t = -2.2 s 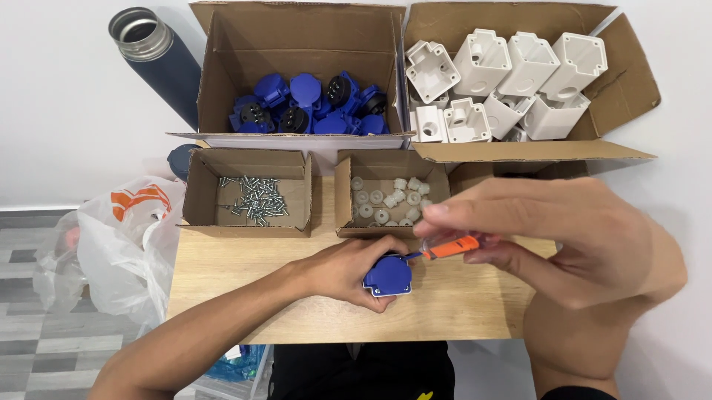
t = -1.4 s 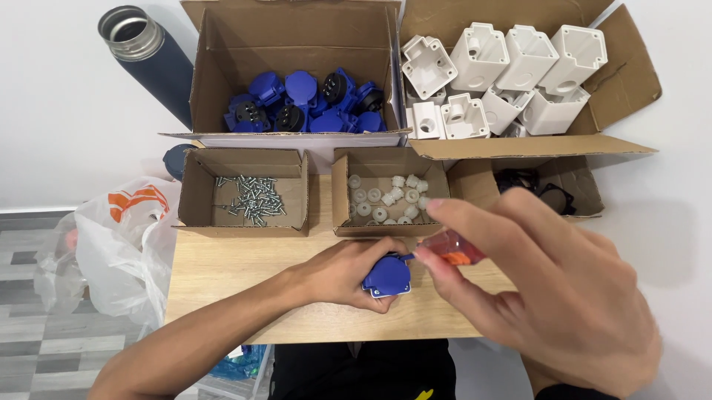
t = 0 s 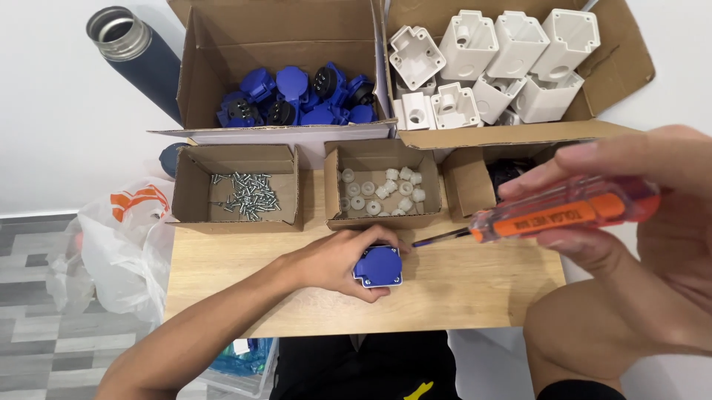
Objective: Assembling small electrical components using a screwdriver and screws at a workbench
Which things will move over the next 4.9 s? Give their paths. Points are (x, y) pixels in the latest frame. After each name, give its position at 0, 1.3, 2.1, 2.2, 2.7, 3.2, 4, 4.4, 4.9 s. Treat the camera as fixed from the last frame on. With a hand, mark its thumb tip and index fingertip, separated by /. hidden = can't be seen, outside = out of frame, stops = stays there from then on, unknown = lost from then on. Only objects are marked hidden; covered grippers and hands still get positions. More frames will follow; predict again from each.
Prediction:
orange-handled screwdriver: (501, 224) (445, 247) (437, 238) (437, 241) (437, 244) (428, 250) (398, 272) (389, 271) (388, 274)
assembled blue and white socket: (378, 267) (233, 393) (191, 375) (199, 364) (226, 330) (250, 331) stops
left hand: (384, 297)/(399, 248) outside/(196, 397) (209, 365)/(179, 377) (220, 357)/(189, 368) (247, 332)/(198, 337) (178, 356)/(160, 355) (332, 95)/(308, 46) (292, 130)/(301, 66) (263, 113)/(277, 69)
right hand: (556, 221)/(574, 151) (498, 223)/(499, 213) (485, 228)/(491, 211) (484, 232)/(491, 216) (483, 236)/(471, 221) (473, 244)/(481, 229) (451, 273)/(450, 257) (441, 274)/(439, 264) (440, 278)/(437, 265)

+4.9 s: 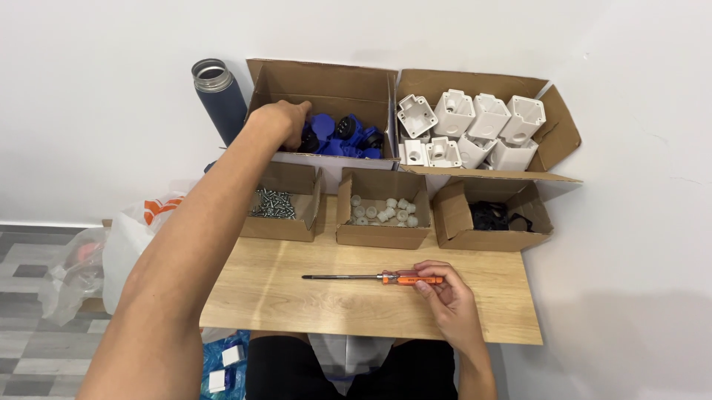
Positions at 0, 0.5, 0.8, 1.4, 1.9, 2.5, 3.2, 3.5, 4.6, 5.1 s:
orange-handled screwdriver: (376, 278) (383, 266) stops
blue socket cover with black insert: hidden (307, 113) (324, 81) (335, 276) (346, 285) (355, 296) (358, 296) (358, 294) (363, 300) (363, 300)
black rubber gasket: hidden hidden hidden hidden hidden (514, 212) (409, 260) (384, 272) (364, 295) (364, 295)
left hand: (290, 144)/(305, 114) (319, 125)/(310, 112) (326, 94)/(311, 85) (342, 296)/(338, 258) (351, 304)/(345, 266) (361, 312)/(359, 275) (362, 313)/(360, 280) (364, 317)/(357, 279) (366, 324)/(358, 275) (367, 323)/(358, 276)
right hand: (419, 284)/(417, 273) (419, 280)/(423, 268) (416, 280)/(418, 272) (430, 272)/(439, 258) (495, 226)/(494, 207) (516, 207)/(513, 205) (429, 268)/(429, 262) (399, 281)/(393, 274) (381, 318)/(374, 312) (382, 317)/(375, 313)

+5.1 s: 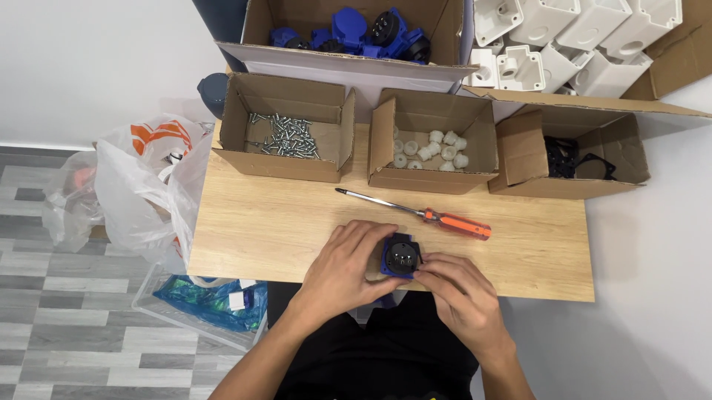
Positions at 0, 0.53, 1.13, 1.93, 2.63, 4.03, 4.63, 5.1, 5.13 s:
black rubber gasket: (404, 253) (404, 254) (402, 256) (402, 256) (404, 255) (403, 259) (407, 265) stops
left hand: (405, 281)/(395, 230) (404, 280)/(399, 235) (400, 278)/(402, 252) (404, 279)/(400, 250) (406, 277)/(398, 252) (397, 279)/(386, 274) (403, 281)/(402, 248) (398, 259)/(404, 251) (397, 258)/(403, 251)
right hand: (425, 278)/(418, 275) (420, 280)/(414, 273) (411, 278)/(416, 260) (417, 273)/(417, 268) (418, 272)/(418, 268) (419, 280)/(417, 276) (422, 255)/(423, 252) stops

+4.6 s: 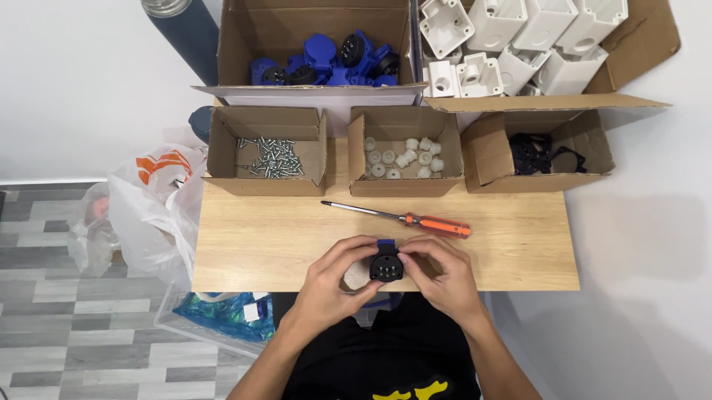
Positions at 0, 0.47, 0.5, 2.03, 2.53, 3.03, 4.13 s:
blue socket cover with black insert: (386, 263) (386, 268) (386, 267) (386, 258) (390, 258) (396, 252) (381, 245)
black rubber gasket: (386, 266) (386, 271) (386, 269) (386, 261) (390, 261) (399, 256) (383, 248)
left hand: (383, 281)/(379, 250) (376, 261)/(381, 253) (376, 260)/(380, 253) unknown
right hand: (401, 256)/(401, 253) (402, 258)/(401, 254) (402, 258)/(401, 254) (403, 252)/(402, 249) (405, 252)/(404, 247) (417, 250)/(421, 243) (402, 244)/(399, 229)

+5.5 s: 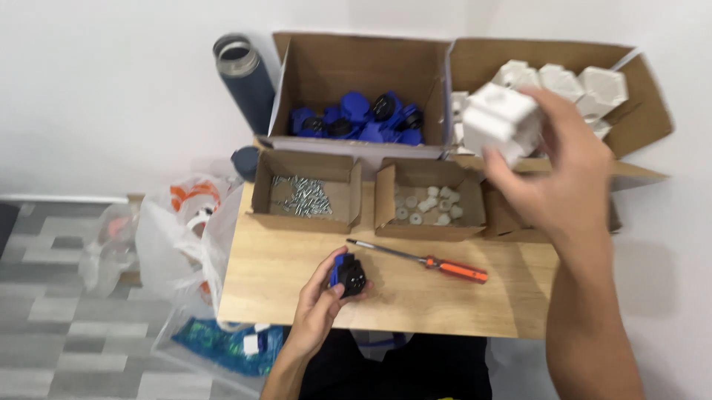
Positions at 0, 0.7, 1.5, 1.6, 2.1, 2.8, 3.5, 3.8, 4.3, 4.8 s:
blue socket cover with black insert: (348, 274) (346, 278) (396, 288) (396, 289) (393, 284) (394, 289) (395, 288) (397, 290) (397, 286) (392, 283)
white plastic housing: (501, 123) (408, 299) (394, 283) (395, 288) (396, 291) (395, 291) (394, 291) (398, 292) (397, 291) (391, 287)
left hand: (341, 286)/(345, 251) (343, 299)/(343, 251) (391, 314)/(382, 279) (406, 318)/(389, 268) (397, 304)/(398, 258) (399, 307)/(401, 262) (409, 306)/(401, 262) (406, 304)/(399, 265) (400, 309)/(402, 273) (388, 306)/(402, 293)
right hand: (490, 153)/(516, 96) (402, 309)/(405, 272) (385, 313)/(400, 262) (386, 314)/(400, 264) (392, 309)/(408, 263) (396, 313)/(408, 262) (392, 309)/(407, 263) (392, 307)/(407, 263) (430, 297)/(424, 239) (420, 207)/(422, 203)

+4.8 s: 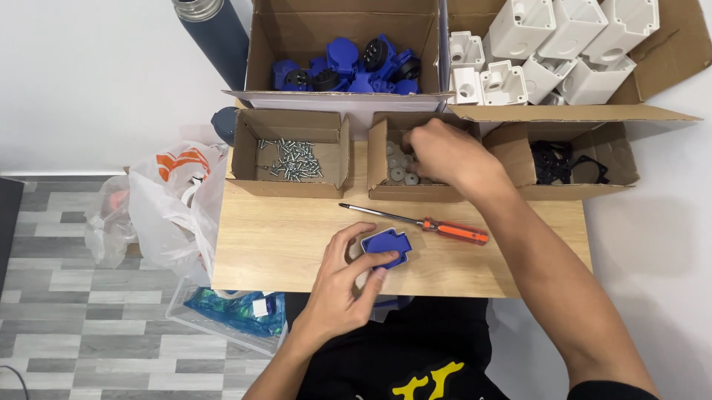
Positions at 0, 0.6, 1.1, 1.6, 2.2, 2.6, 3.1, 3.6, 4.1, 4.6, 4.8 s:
blue socket cover with black insert: (385, 247) (385, 250) (380, 251) (374, 249) (374, 249) (373, 253) (378, 271) (406, 293) (385, 273) (372, 259) (367, 254)
white plastic housing: (385, 251) (386, 253) (381, 253) (378, 250) (378, 250) (377, 253) (388, 255) (402, 264) (389, 259) (369, 265) (366, 256)
white plastic cable gland: hidden (414, 150) (441, 225) (420, 249) (404, 252) (404, 257) (408, 257) hidden hidden hidden hidden
left hand: (381, 271)/(396, 257) (402, 268)/(396, 242) (392, 269)/(387, 249) (387, 272)/(380, 246) (387, 270)/(381, 248) (386, 274)/(381, 250) (382, 278)/(389, 274) (424, 306)/(418, 278) (393, 289)/(400, 270) (385, 282)/(381, 237) (340, 206)/(341, 188)
right hand: (418, 166)/(420, 162) (420, 162)/(416, 149) (433, 241)/(439, 224) (422, 262)/(419, 245) (408, 260)/(406, 251) (405, 267)/(405, 249) (412, 262)/(410, 257) (429, 247)/(430, 279) (440, 245)/(447, 254) (434, 238)/(445, 220) (436, 234)/(440, 219)

